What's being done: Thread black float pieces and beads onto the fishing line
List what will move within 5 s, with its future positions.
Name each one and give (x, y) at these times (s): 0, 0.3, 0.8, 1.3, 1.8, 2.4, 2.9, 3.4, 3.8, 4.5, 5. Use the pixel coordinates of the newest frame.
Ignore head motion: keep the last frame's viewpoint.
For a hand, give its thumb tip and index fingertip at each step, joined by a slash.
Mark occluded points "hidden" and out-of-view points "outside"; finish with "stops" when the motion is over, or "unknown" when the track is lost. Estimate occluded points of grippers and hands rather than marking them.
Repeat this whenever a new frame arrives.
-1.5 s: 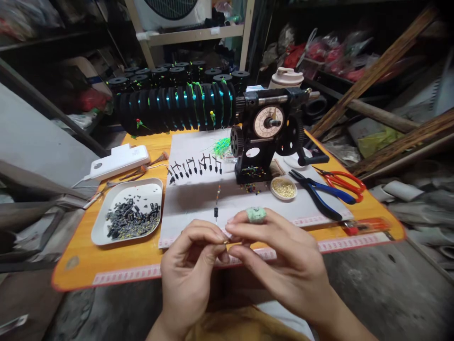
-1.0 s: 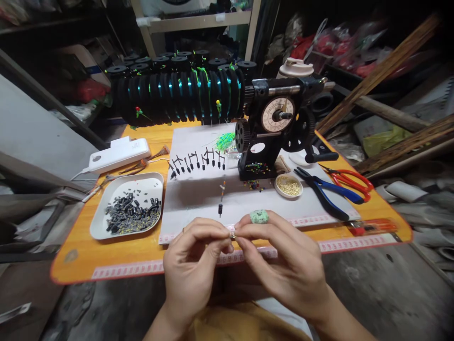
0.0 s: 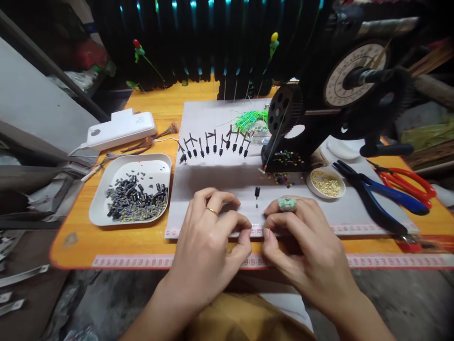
fishing line with black float piece and beads: (257, 192) (254, 195) (267, 192) (268, 192) (272, 193) (269, 193) (274, 193) (269, 194) (272, 196) (292, 212) (289, 219)
left hand: (239, 225)/(246, 231) (234, 226)/(241, 231) (233, 223)/(242, 230) (232, 222)/(242, 228) (231, 223)/(242, 228) (230, 223)/(239, 229) (230, 223)/(238, 229) (231, 223)/(240, 229) (243, 253)/(263, 269) (334, 228)/(330, 246) (336, 292)/(343, 300)
right hand: (269, 225)/(267, 231) (266, 226)/(263, 234) (273, 224)/(269, 229) (283, 224)/(279, 228) (285, 225)/(282, 231) (280, 227)/(279, 231) (281, 228)/(280, 231) (283, 225)/(281, 230) (300, 244)/(302, 251) (336, 307)/(317, 304) (328, 312)/(299, 300)

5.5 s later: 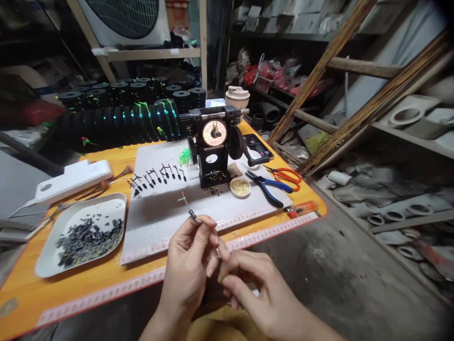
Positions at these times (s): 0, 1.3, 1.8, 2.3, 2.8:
red-handled snips: (284, 176) (266, 305) (261, 298) (323, 213) (275, 174)
fishing line with black float piece and beads: (193, 215) (204, 219) (204, 219) (199, 218) (199, 216)
left hand: (215, 220)/(215, 224) (209, 236)/(218, 247) (211, 234)/(221, 248) (203, 230)/(212, 244) (208, 232)/(215, 244)
right hand: (221, 278)/(221, 292) (245, 330)/(232, 306) outside/(238, 317) (291, 212)/(288, 202) (244, 192)/(237, 193)

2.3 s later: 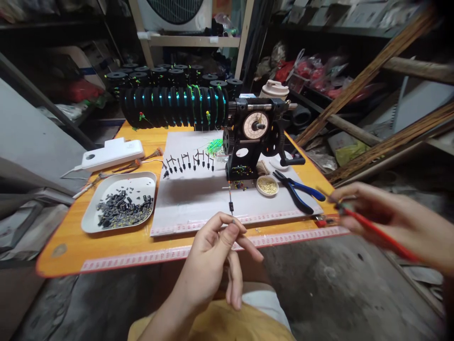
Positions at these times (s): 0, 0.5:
red-handled snips: (369, 225) (321, 175)
right hand: (327, 218)/(321, 209) (281, 189)/(269, 190)

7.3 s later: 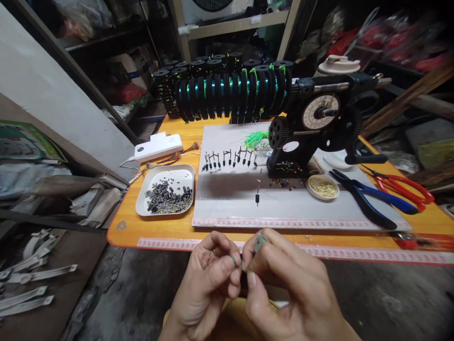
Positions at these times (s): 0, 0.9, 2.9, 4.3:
fishing line with black float piece and beads: (257, 198) (257, 198) (264, 190) (269, 196)
left hand: (236, 256)/(228, 248) (247, 257)/(226, 247) (278, 263)/(256, 246) (271, 282)/(255, 258)
right hand: (253, 272)/(247, 291) (251, 268)/(250, 290) (321, 222)/(325, 237) (302, 299)/(271, 286)

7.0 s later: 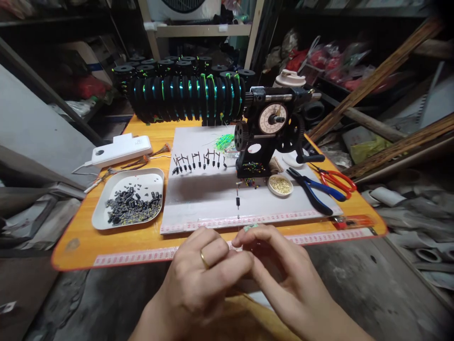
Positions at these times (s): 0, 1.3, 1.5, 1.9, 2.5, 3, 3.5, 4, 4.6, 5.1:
fishing line with black float piece and beads: (238, 201) (219, 203) (212, 203) (207, 201) (213, 200) (218, 203) (218, 202) (217, 203) (219, 202) (213, 207)
left hand: (231, 264)/(258, 261) (224, 219)/(231, 226) (215, 220)/(224, 228) (212, 217)/(219, 222) (226, 217)/(235, 217) (226, 219)/(232, 225) (229, 219)/(234, 228) (229, 230)/(240, 227) (222, 219)/(220, 220) (221, 229)/(227, 234)
right hand: (247, 256)/(241, 250) (255, 218)/(266, 212) (251, 222)/(237, 222) (251, 224)/(251, 236) (246, 225)/(242, 236) (250, 221)/(244, 209) (243, 240)/(236, 251) (246, 224)/(244, 239) (235, 214)/(223, 216) (232, 229)/(230, 232)

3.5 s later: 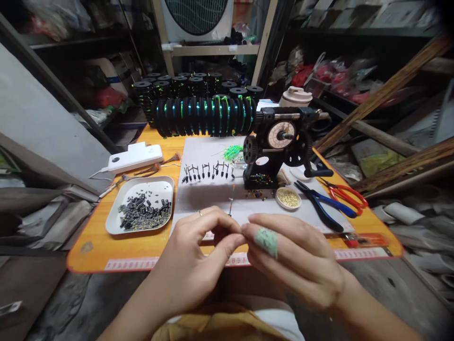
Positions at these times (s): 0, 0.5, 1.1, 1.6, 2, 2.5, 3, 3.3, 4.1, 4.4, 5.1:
fishing line with black float piece and beads: (229, 214) (228, 215) (230, 215) (223, 218) (229, 217) (224, 217) (239, 218) (244, 218) (243, 204) (235, 209) (242, 207)
small metal swivel: hidden hidden hidden hidden hidden (239, 240) (248, 245) (246, 241) hidden hidden hidden
left hand: (240, 231)/(245, 241) (239, 243)/(250, 240) (232, 231)/(231, 232) (231, 241)/(237, 246) (231, 247)/(240, 233) (228, 243)/(239, 243) (244, 245)/(248, 249) (243, 242)/(244, 245) (222, 234)/(232, 230) (222, 231)/(229, 233) (223, 229)/(228, 233)
right hand: (254, 254)/(246, 265) (256, 238)/(255, 252) (246, 227)/(235, 229) (242, 242)/(241, 245) (249, 238)/(249, 245) (242, 238)/(242, 249) (238, 246)/(249, 257) (257, 245)/(248, 236) (247, 234)/(242, 238) (245, 232)/(241, 235) (248, 229)/(244, 233)

